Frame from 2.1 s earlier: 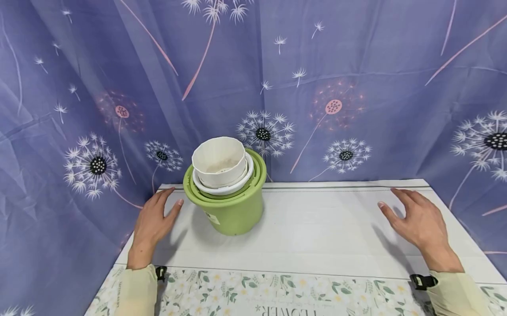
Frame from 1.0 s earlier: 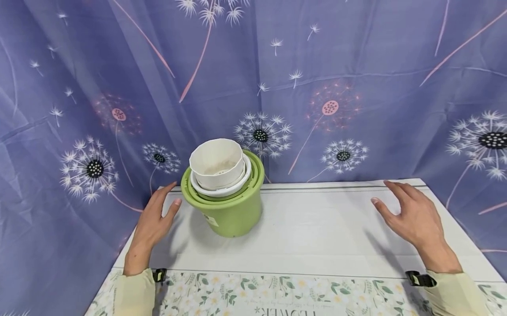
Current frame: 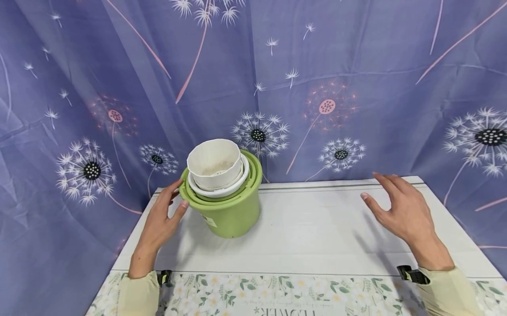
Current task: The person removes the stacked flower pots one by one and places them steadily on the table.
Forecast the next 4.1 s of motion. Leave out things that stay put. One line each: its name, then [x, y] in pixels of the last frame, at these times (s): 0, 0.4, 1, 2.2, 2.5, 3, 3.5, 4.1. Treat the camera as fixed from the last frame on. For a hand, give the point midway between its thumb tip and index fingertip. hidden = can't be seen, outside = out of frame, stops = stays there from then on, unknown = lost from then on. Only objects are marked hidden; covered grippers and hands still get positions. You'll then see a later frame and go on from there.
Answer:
right hand: [371, 185] [368, 184] [357, 185] [328, 179] [321, 177] [306, 175] [289, 173] [274, 172]

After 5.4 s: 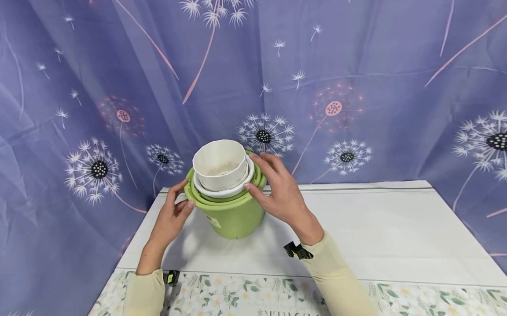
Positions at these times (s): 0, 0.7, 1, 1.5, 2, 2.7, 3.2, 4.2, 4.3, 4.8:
small white faceted flower pot: [221, 165] [221, 165] [221, 165] [220, 166] [221, 165] [221, 164] [221, 164] [224, 158] [224, 157] [226, 153]
right hand: [250, 171] [237, 172] [233, 174] [233, 177] [233, 175] [234, 175] [234, 174] [238, 172] stops

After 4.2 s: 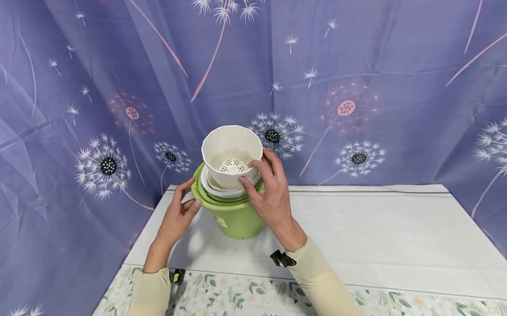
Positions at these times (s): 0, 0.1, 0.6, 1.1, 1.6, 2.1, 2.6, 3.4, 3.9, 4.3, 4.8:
small white faceted flower pot: [232, 157] [232, 157] [234, 152] [240, 146] [245, 144] [255, 140] [269, 138] [295, 138] [301, 143] [304, 150] [304, 159]
right hand: [246, 173] [247, 172] [250, 170] [255, 167] [260, 166] [271, 165] [285, 162] [310, 160] [315, 166] [318, 173] [320, 180]

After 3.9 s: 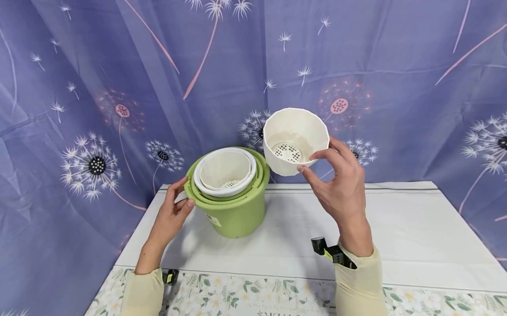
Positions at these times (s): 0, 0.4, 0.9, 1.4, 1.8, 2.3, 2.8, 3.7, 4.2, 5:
small white faceted flower pot: [295, 141] [297, 148] [298, 157] [298, 165] [297, 169] [295, 175] [293, 180] [292, 184] stops
right hand: [309, 165] [312, 172] [313, 179] [314, 183] [314, 185] [312, 187] [310, 190] stops

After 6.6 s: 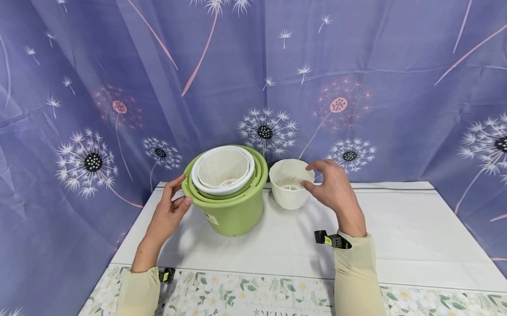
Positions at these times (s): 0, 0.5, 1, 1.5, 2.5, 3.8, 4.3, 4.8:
right hand: [308, 176] [305, 171] [298, 169] [288, 171] [267, 172] [241, 179] stops

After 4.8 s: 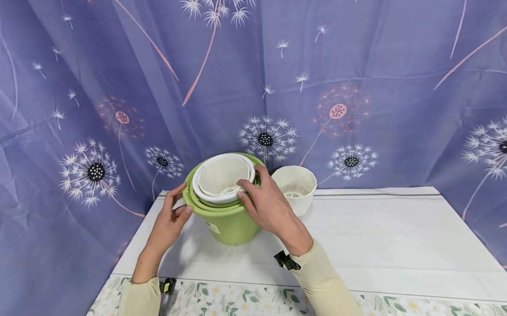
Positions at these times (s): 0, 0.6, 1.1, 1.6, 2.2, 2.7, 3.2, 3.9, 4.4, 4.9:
small white faceted flower pot: [224, 176] [224, 177] [224, 174] [223, 172] [223, 170] [223, 166] [224, 164] [228, 155] [237, 151] [251, 147]
right hand: [241, 189] [239, 190] [239, 188] [238, 187] [237, 184] [238, 182] [239, 182] [245, 179] [253, 178] [268, 176]

